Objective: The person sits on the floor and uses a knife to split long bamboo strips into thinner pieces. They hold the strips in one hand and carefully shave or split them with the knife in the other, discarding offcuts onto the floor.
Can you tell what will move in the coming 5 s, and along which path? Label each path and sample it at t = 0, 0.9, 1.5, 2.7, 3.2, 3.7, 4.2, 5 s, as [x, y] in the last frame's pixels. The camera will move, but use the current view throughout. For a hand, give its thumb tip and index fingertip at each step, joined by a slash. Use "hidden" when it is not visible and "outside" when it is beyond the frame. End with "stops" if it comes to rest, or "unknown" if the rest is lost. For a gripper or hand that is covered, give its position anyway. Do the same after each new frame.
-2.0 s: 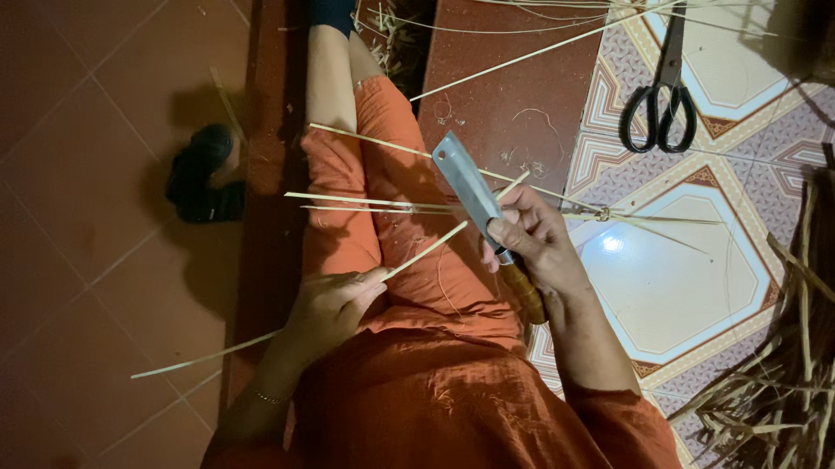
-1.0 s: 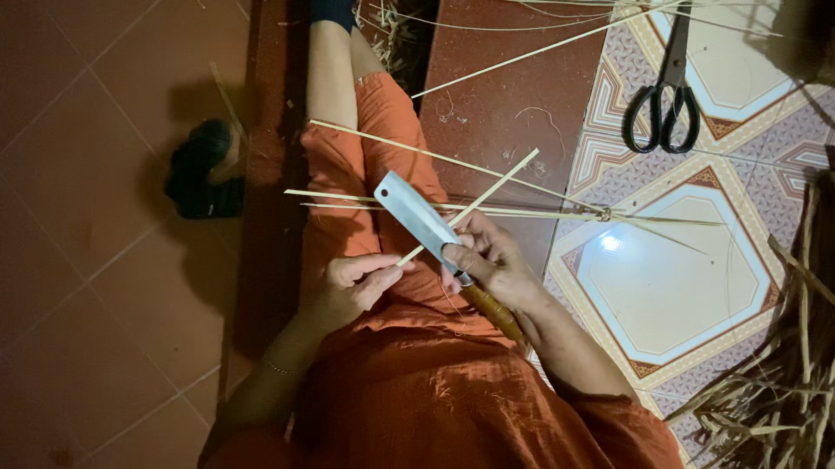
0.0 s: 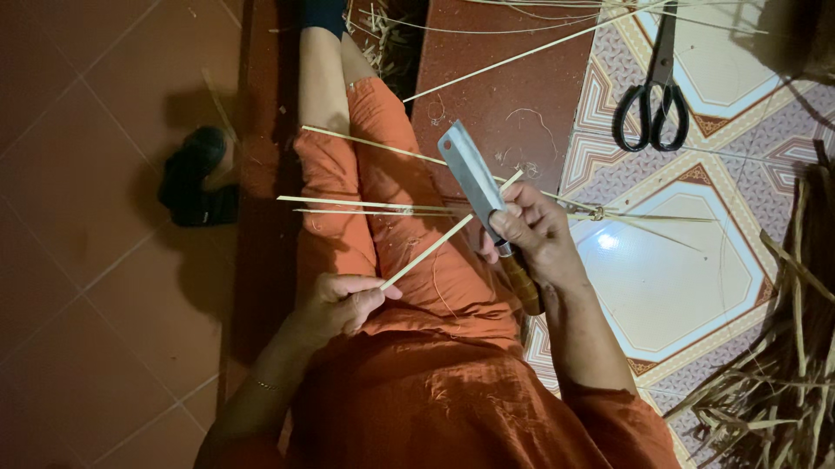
cleaver knife with wooden handle: [493, 218] [480, 245] [478, 247] [488, 259] [506, 244] [490, 229] [482, 245] [482, 248]
long bamboo strip: [359, 305] [351, 290] [362, 284] [294, 275] [274, 234] [239, 235] [226, 217] [215, 223]
left hand: [378, 292]/[396, 297] [380, 271]/[391, 266] [385, 269]/[398, 266] [431, 232]/[433, 221] [426, 224]/[429, 214] [432, 216]/[433, 209] stops
right hand: [495, 216]/[491, 211] [479, 239]/[480, 174] [476, 238]/[467, 199] [491, 246]/[466, 189] [528, 232]/[474, 260] [520, 215]/[467, 195] [514, 233]/[452, 222] [514, 239]/[455, 220]

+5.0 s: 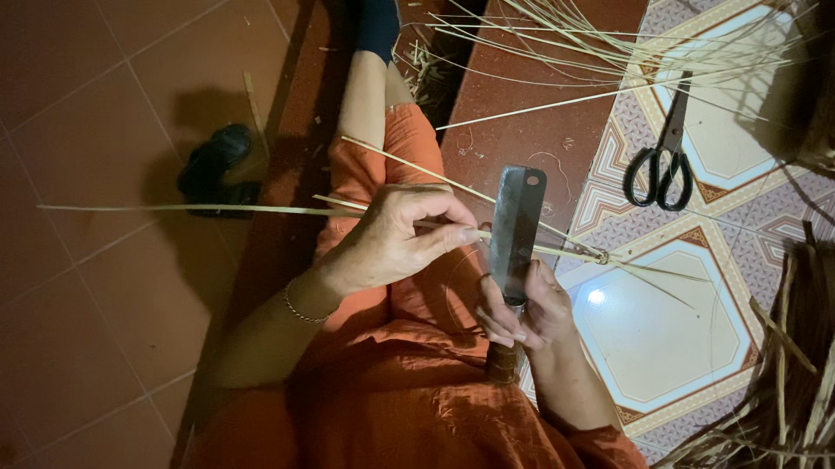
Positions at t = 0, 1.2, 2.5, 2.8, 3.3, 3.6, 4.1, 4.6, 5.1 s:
cleaver knife with wooden handle: [510, 271] [507, 271] [506, 276] [502, 277] [506, 271] [506, 277] [487, 279] [490, 290] [532, 357]
long bamboo strip: [274, 208] [274, 225] [257, 209] [261, 210] [275, 225] [293, 223] [285, 233] [331, 225] [364, 320]
left hand: [474, 236]/[474, 231] [478, 241]/[472, 239] [458, 249]/[452, 242] [465, 256]/[449, 250] [456, 254]/[450, 245] [449, 253]/[440, 253] [459, 260]/[446, 260] [446, 285]/[439, 281] [425, 352]/[411, 338]
right hand: [542, 266]/[489, 242] [535, 272]/[483, 245] [537, 276]/[472, 259] [535, 272]/[469, 257] [531, 272]/[476, 259] [536, 280]/[471, 265] [516, 276]/[466, 270] [530, 309]/[472, 293] outside/[494, 444]

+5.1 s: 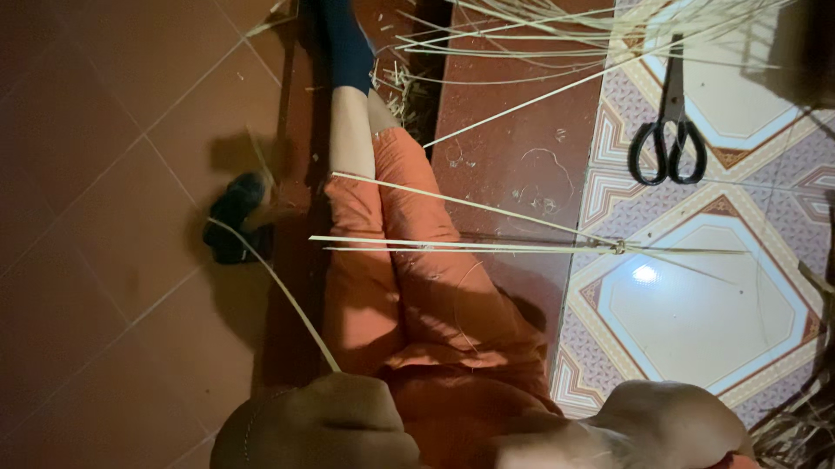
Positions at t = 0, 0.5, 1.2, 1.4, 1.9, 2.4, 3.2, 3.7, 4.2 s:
cleaver knife with wooden handle: [506, 364] [568, 448] [595, 235] [602, 205] [579, 265] [532, 249] [538, 163] [565, 164] [492, 193]
long bamboo strip: [326, 354] [398, 387] [424, 294] [434, 275] [453, 252] [492, 238] [466, 174] [461, 157] [461, 161]
left hand: [387, 378]/[372, 366] [396, 384]/[378, 365] [418, 294]/[407, 290] [427, 274]/[423, 270] [443, 256]/[436, 248] [428, 229]/[424, 220] [448, 184]/[449, 180] [439, 164]/[442, 160] [453, 162]/[443, 163]
right hand: outside/[478, 461] [596, 409]/[532, 393] [638, 223]/[571, 221] [640, 180]/[590, 185] [604, 269]/[532, 223] [563, 246]/[506, 242] [565, 128]/[521, 134] [593, 137]/[548, 131] [504, 170]/[476, 173]

